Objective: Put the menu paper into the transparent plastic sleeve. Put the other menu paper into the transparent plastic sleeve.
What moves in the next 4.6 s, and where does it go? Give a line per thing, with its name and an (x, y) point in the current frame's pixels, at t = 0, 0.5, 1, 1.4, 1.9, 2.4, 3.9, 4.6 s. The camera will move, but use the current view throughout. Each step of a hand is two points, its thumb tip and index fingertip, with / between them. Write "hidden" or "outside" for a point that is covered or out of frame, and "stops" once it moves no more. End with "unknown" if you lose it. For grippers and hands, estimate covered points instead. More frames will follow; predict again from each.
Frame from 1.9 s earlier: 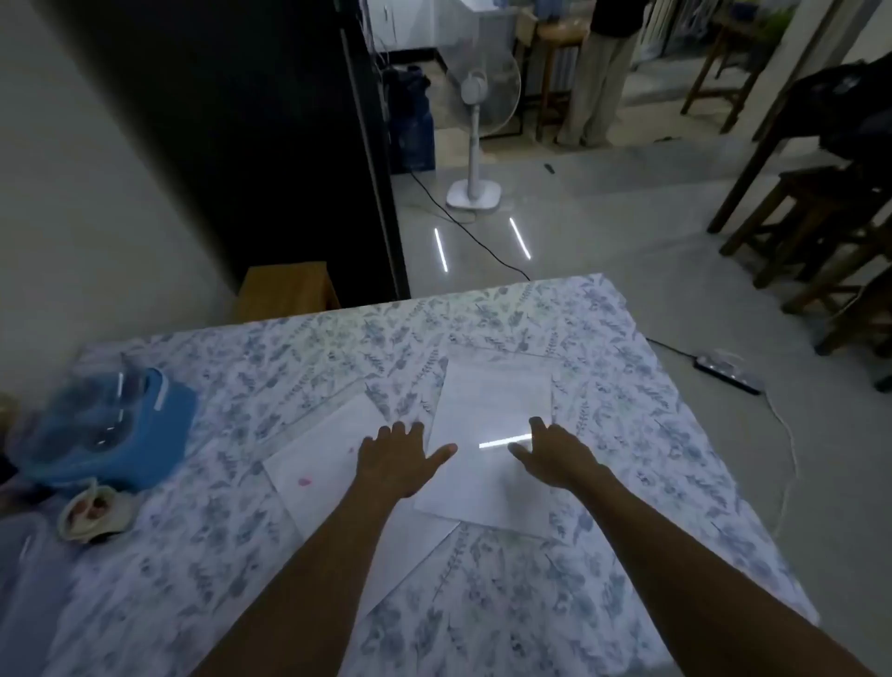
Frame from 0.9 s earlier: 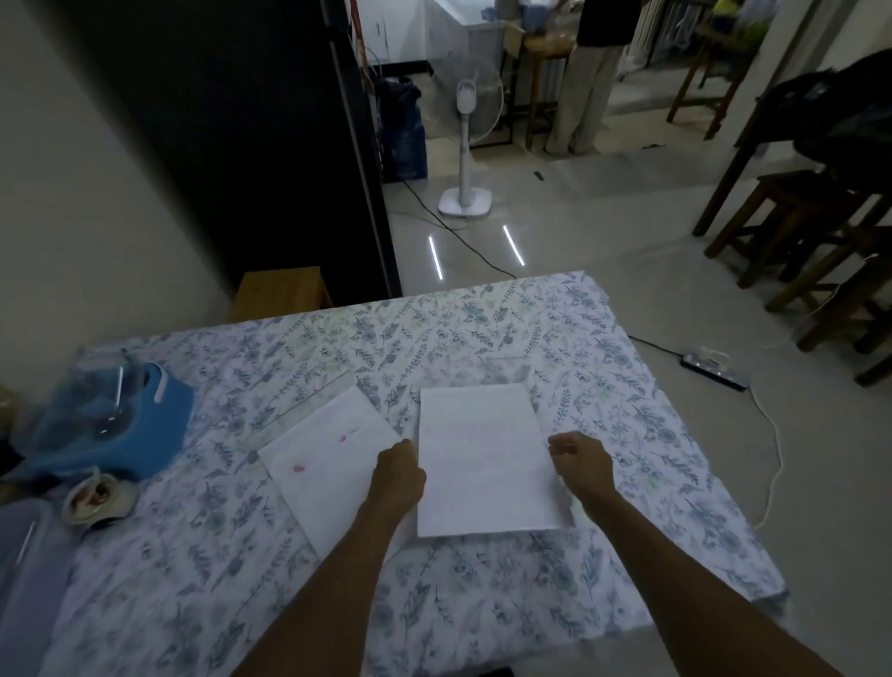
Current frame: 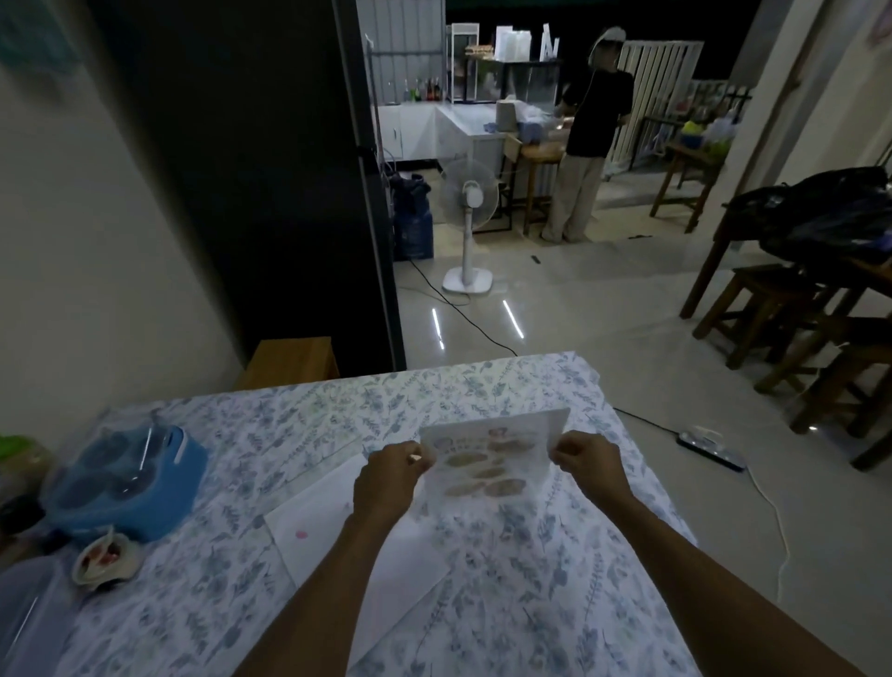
Thai food menu in clear plastic stand: (489, 463) (479, 432) (479, 439) stops
Chinese food menu in clear plastic stand: (348, 547) (348, 547) (348, 547) (348, 547) (348, 547) (348, 547) (269, 576) (294, 493)
left hand: (432, 450)/(429, 461) (429, 417)/(423, 433) (423, 421)/(411, 430) (368, 466)/(358, 466) (264, 562)/(254, 562) (332, 605)/(311, 602) (164, 582)/(173, 578) (206, 450)/(215, 453)
right hand: (553, 455)/(553, 457) (539, 426)/(538, 431) (540, 448)/(546, 452) (479, 474)/(480, 471) (352, 548)/(356, 533) (436, 566)/(440, 553) (345, 534)/(352, 528) (359, 425)/(363, 424)

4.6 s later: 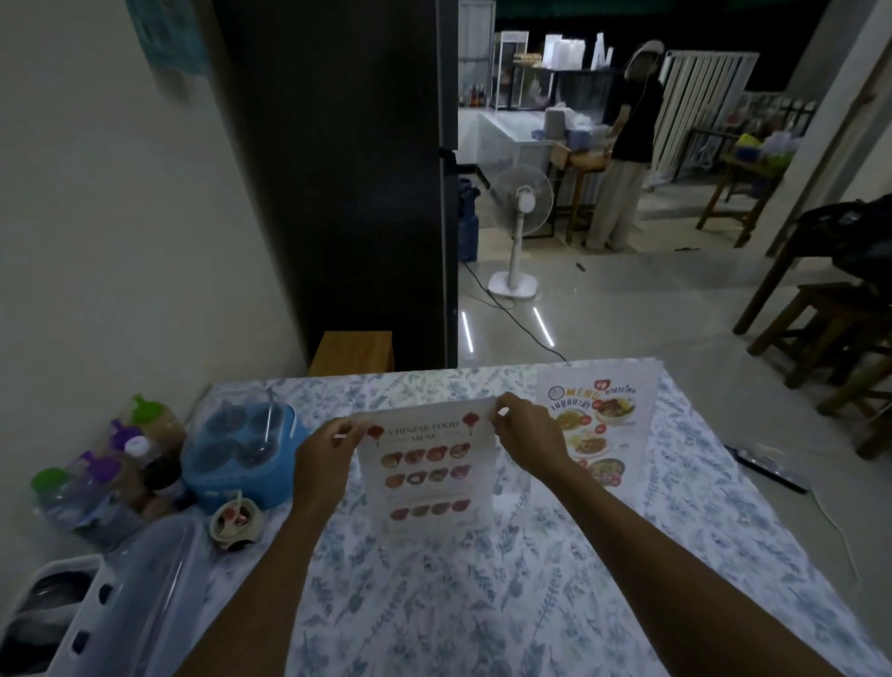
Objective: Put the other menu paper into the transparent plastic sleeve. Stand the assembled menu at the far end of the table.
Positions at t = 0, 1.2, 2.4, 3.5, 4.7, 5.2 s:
Thai food menu in clear plastic stand: (595, 436) (595, 436) (595, 436) (605, 403) (632, 322) (633, 328)
left hand: (361, 422)/(366, 426) (367, 431)/(346, 417) (564, 502)/(538, 479) (566, 451)/(554, 444) (605, 356)/(595, 358) (607, 364)/(598, 366)
right hand: (496, 410)/(494, 410) (508, 440)/(521, 421) (662, 534)/(689, 512) (639, 458)/(640, 452) (659, 364)/(664, 366) (671, 372)/(675, 373)

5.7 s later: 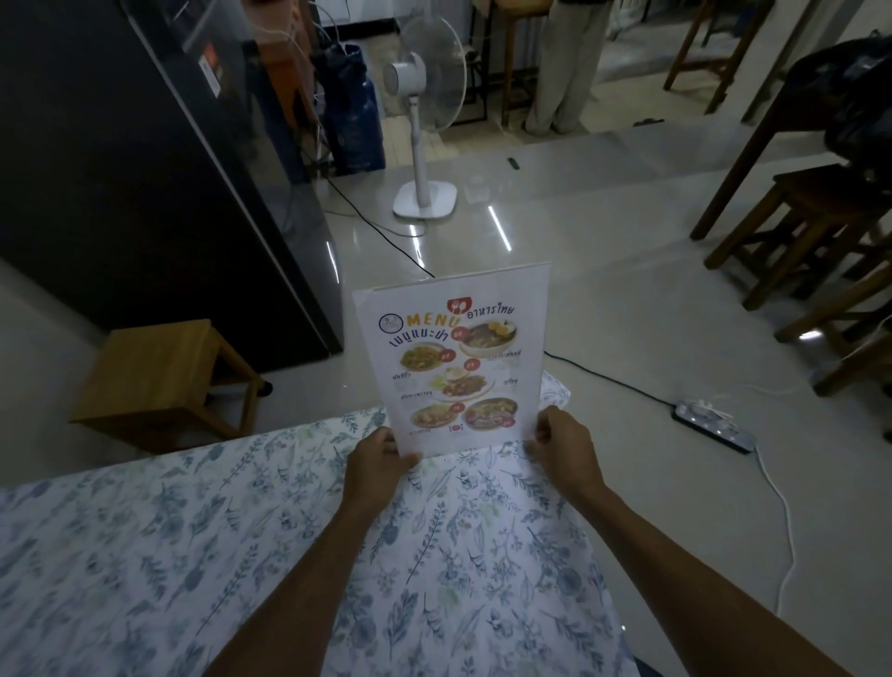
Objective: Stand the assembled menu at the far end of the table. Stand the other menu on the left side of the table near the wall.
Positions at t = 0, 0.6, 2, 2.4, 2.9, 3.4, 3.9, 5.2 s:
left hand: (421, 458)/(407, 442) (395, 521)/(369, 485) outside outside outside outside outside outside
right hand: (533, 445)/(540, 441) (523, 493)/(540, 487) outside outside outside outside/(119, 661) outside outside

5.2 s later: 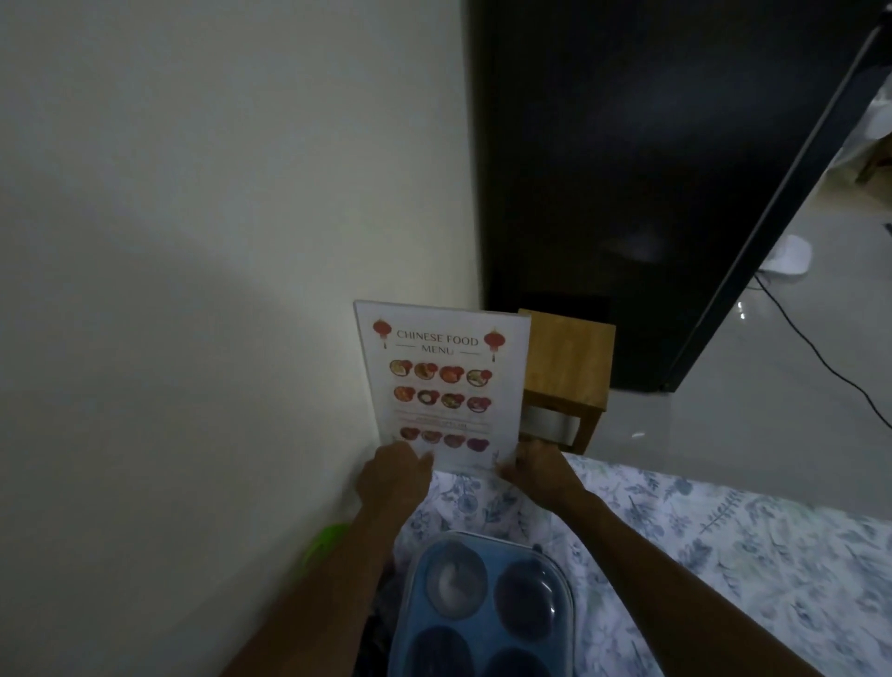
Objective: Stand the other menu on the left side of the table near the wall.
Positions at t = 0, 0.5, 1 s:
left hand: (431, 448)/(404, 458) (437, 464)/(406, 467) (448, 464)/(418, 468)

